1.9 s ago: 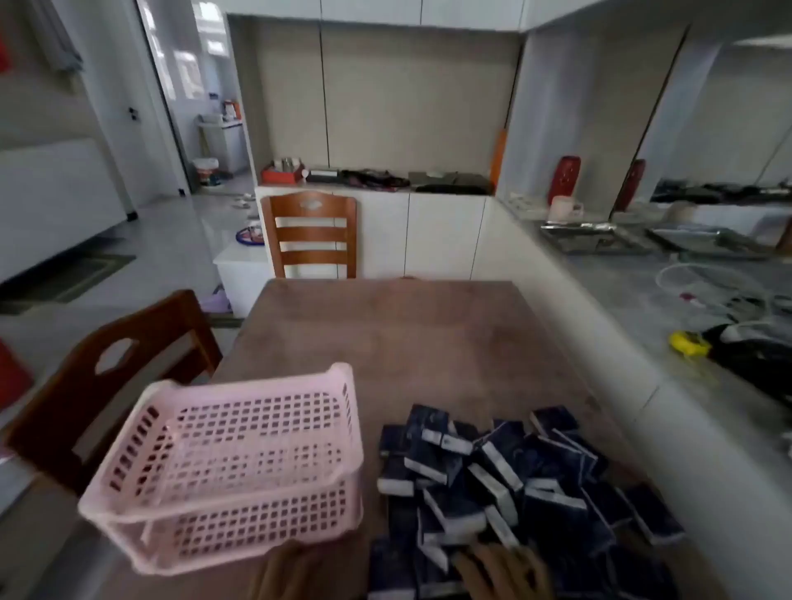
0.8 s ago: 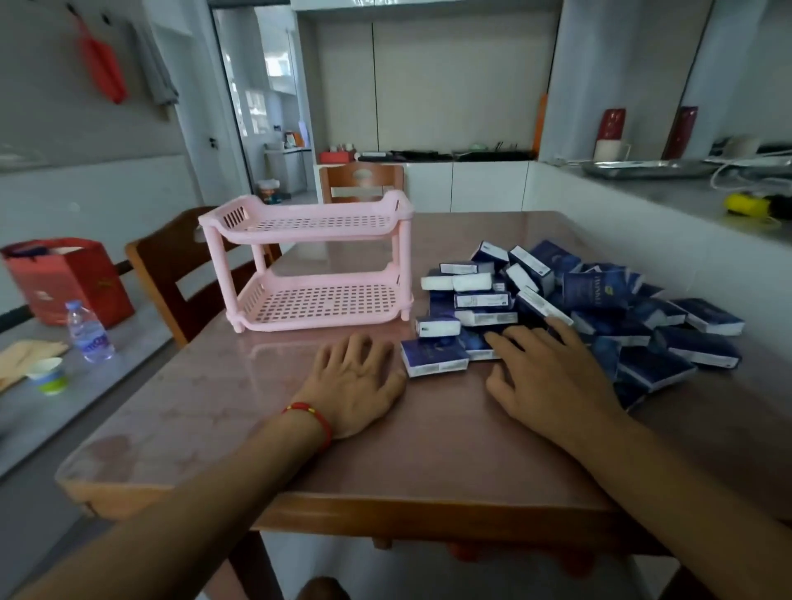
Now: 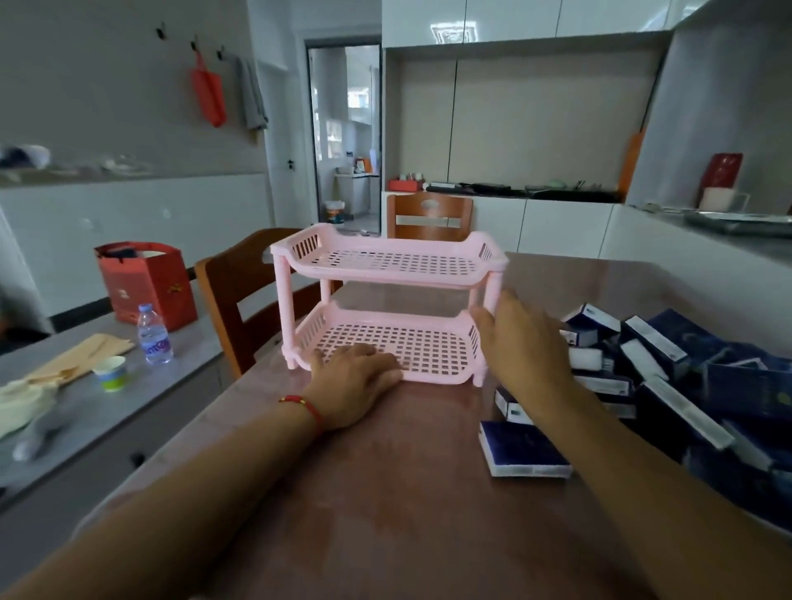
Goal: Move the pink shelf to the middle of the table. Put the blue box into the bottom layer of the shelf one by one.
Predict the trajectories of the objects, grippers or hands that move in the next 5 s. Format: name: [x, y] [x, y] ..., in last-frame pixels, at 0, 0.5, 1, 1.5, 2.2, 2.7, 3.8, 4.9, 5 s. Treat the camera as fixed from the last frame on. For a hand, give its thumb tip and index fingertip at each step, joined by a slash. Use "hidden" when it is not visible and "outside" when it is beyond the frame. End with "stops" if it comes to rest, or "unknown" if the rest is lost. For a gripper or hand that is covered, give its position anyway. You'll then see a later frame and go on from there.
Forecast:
small blue box: [525, 448] [525, 448] [501, 472] [467, 453] [431, 385] [432, 374] [440, 308] stops
small blue box: [511, 405] [511, 405] [518, 422] [526, 441] [477, 418] [443, 403] [438, 326] stops
left hand: [400, 369]/[400, 368] [396, 369]/[400, 365] [494, 469]/[510, 423] [443, 451]/[443, 426] [416, 393]/[414, 362] [429, 384]/[448, 374] [430, 333]/[440, 298] [439, 332]/[434, 289] [436, 324]/[432, 282]
right hand: [472, 305]/[494, 314] [489, 347]/[500, 333] [486, 493]/[485, 455] [502, 414]/[471, 386] [474, 410]/[475, 368] [450, 384]/[464, 356] [471, 379]/[469, 358] [466, 375]/[490, 327] [469, 374]/[497, 325]

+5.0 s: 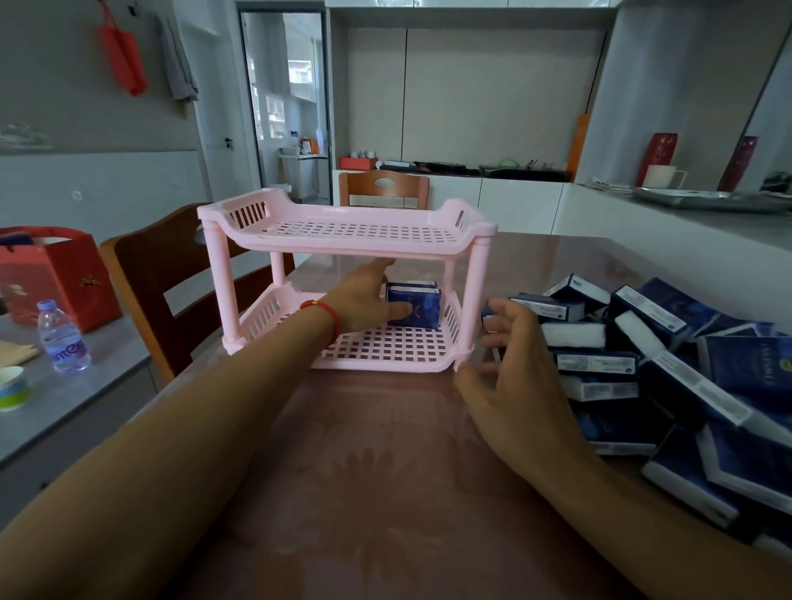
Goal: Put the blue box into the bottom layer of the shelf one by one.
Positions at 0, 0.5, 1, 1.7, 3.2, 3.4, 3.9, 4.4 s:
small blue box: [574, 334] [563, 337] [494, 370] [433, 377] [434, 372] [385, 303] [412, 302] [413, 299]
small blue box: [596, 362] hidden hidden [583, 331] [437, 417] [394, 340] [413, 327] [413, 325]
left hand: [408, 306]/[401, 259] [424, 401]/[436, 379] [501, 425]/[475, 334] [431, 390]/[431, 354] [424, 430]/[434, 370] [386, 354]/[388, 301] [400, 336]/[402, 294] [416, 340]/[392, 263]
right hand: [456, 362]/[486, 303] [551, 359]/[555, 315] [528, 347]/[519, 331] [605, 296]/[586, 288] [466, 408]/[468, 350] [500, 356]/[497, 320] [503, 363]/[494, 332] [496, 367]/[488, 338]

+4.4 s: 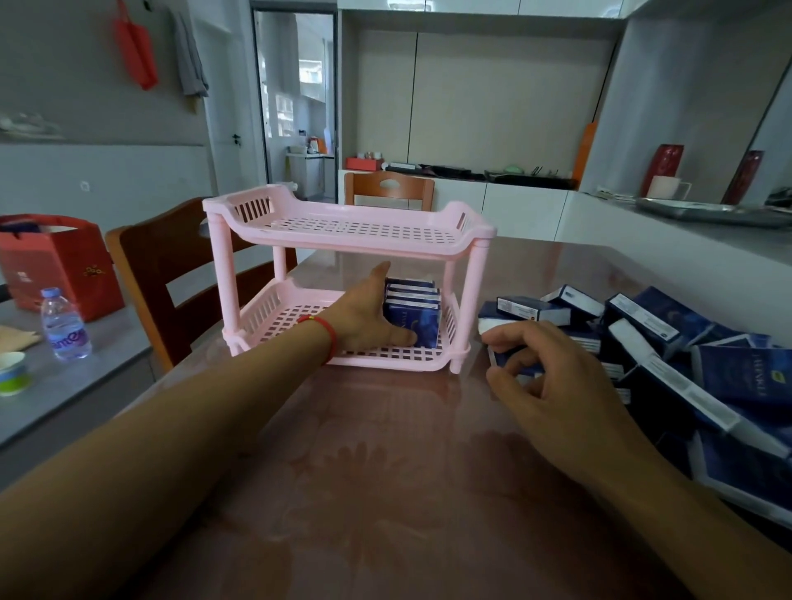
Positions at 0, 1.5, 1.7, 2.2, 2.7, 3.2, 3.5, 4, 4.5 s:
small blue box: hidden [573, 387] [561, 390] [514, 427] [453, 360] [454, 387] [450, 376] [419, 388] [390, 303]
small blue box: [588, 443] [588, 443] [575, 440] [566, 488] [558, 431] [498, 381] [496, 389] [457, 411] [402, 332]
left hand: [414, 340]/[393, 263] [459, 431]/[487, 410] [450, 435]/[478, 411] [506, 460]/[489, 390] [452, 398]/[440, 326] [454, 415]/[456, 345] [453, 413]/[474, 347] [426, 425]/[461, 370] [379, 343]/[383, 298]
right hand: [491, 368]/[484, 339] [554, 426]/[557, 378] [559, 443]/[546, 378] [521, 468]/[476, 386] [532, 441]/[513, 341] [457, 396]/[485, 330] [467, 369]/[471, 339] [453, 407]/[461, 364] [472, 371]/[479, 328]

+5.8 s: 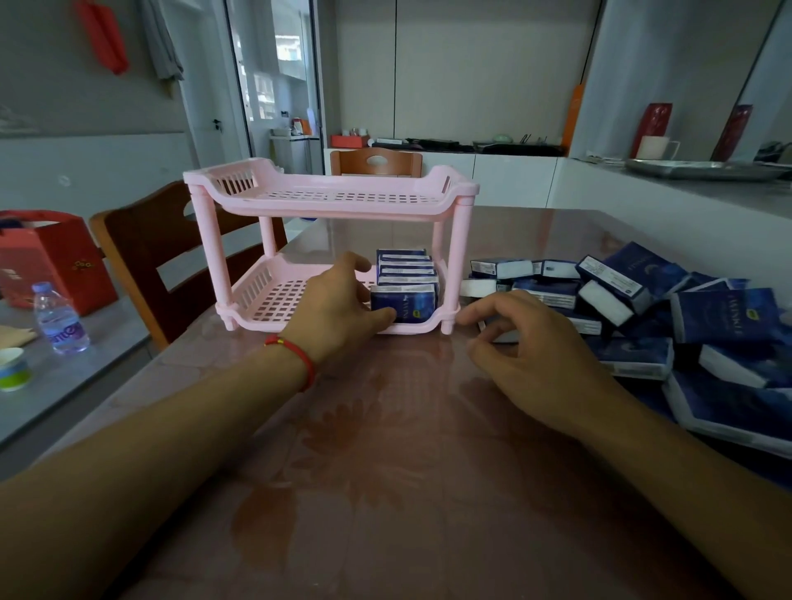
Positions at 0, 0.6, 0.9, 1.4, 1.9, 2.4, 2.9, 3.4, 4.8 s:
small blue box: [733, 414] [733, 414] [737, 418] [747, 426] [521, 397] [507, 392] [442, 319] [344, 265] [353, 249]
small blue box: hidden outside outside outside outside [735, 542] [501, 348] [373, 282] [354, 270]
left hand: [394, 311]/[370, 264] [374, 315]/[375, 292] [450, 388]/[477, 372] [536, 417]/[548, 393] [502, 394]/[513, 361] [495, 387]/[505, 353] [451, 334]/[449, 295] [368, 290]/[379, 255] [349, 274]/[351, 241]
right hand: [474, 341]/[460, 322] [483, 344]/[473, 334] [606, 364]/[607, 334] [680, 451]/[682, 362] [748, 456]/[737, 419] [682, 572]/[690, 467] [487, 402]/[497, 286] [347, 304]/[401, 250] [436, 303]/[461, 269]

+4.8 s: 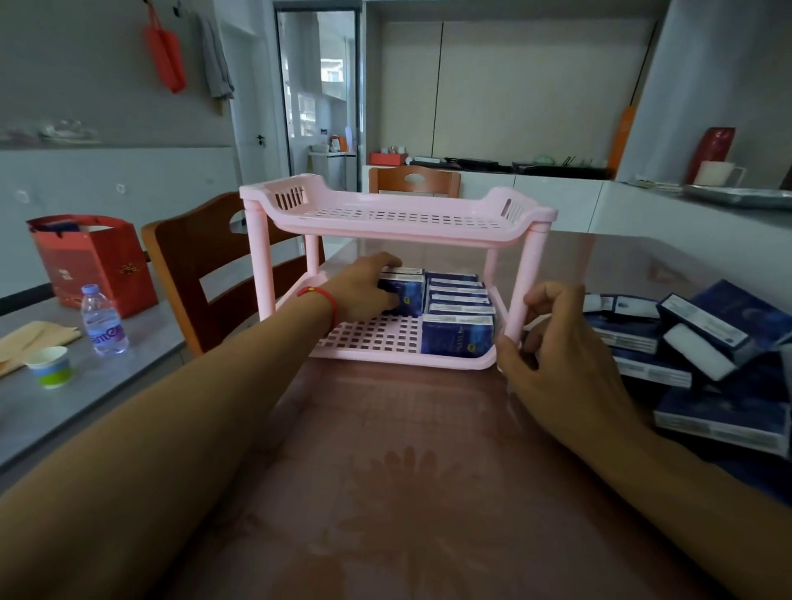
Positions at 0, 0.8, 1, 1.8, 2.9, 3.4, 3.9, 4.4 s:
small blue box: outside outside outside [628, 520] [475, 326] [406, 279] [380, 284] [401, 285]
small blue box: outside outside outside [675, 445] [506, 341] [402, 311] [375, 312] [399, 307]
left hand: [394, 297]/[397, 262] [389, 339]/[388, 286] [481, 382]/[486, 354] [647, 572]/[627, 465] [499, 378]/[503, 297] [397, 317]/[418, 263] [371, 315]/[378, 272] [394, 317]/[387, 262]
right hand: [495, 339]/[528, 303] [523, 334]/[553, 312] [550, 384]/[568, 372] [714, 421]/[709, 404] [547, 294]/[531, 312] [550, 336]/[545, 336] [517, 353]/[528, 327] [512, 354]/[523, 328]

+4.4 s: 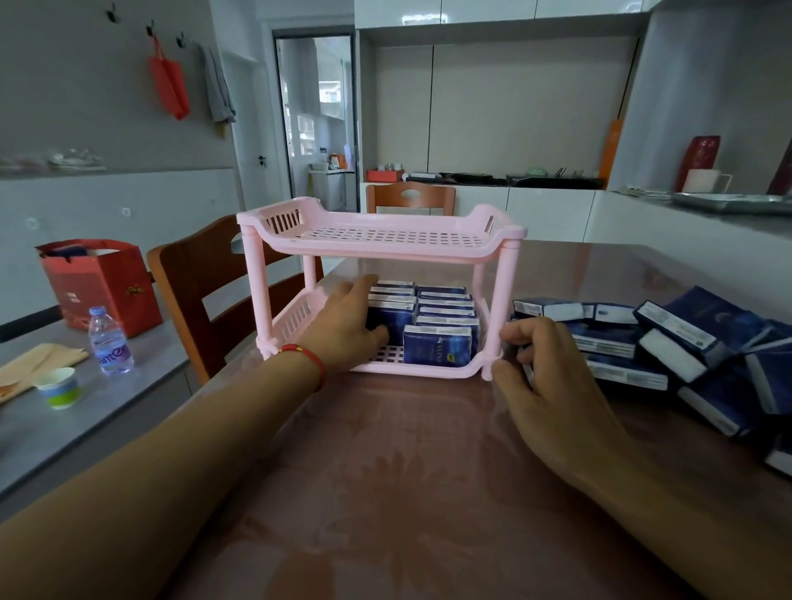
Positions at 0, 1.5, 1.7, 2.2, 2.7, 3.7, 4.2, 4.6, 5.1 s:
small blue box: [678, 329] [666, 321] [657, 336] [545, 392] [500, 383] [456, 355] [411, 316] [359, 296] [379, 317]
small blue box: hidden hidden hidden hidden [656, 368] [501, 367] [406, 351] [363, 326] [374, 341]
left hand: [386, 330]/[378, 278] [415, 364]/[413, 312] [420, 361]/[432, 319] [546, 383]/[536, 323] [491, 381]/[470, 353] [484, 384]/[478, 330] [389, 359]/[416, 314] [358, 333]/[356, 289] [371, 350]/[376, 303]
right hand: [495, 361]/[503, 337] [654, 333]/[670, 317] [637, 341]/[654, 319] [539, 364]/[515, 336] [645, 384]/[626, 347] [541, 354]/[530, 328] [473, 383]/[481, 330] [500, 388]/[486, 350] [502, 394]/[482, 360]

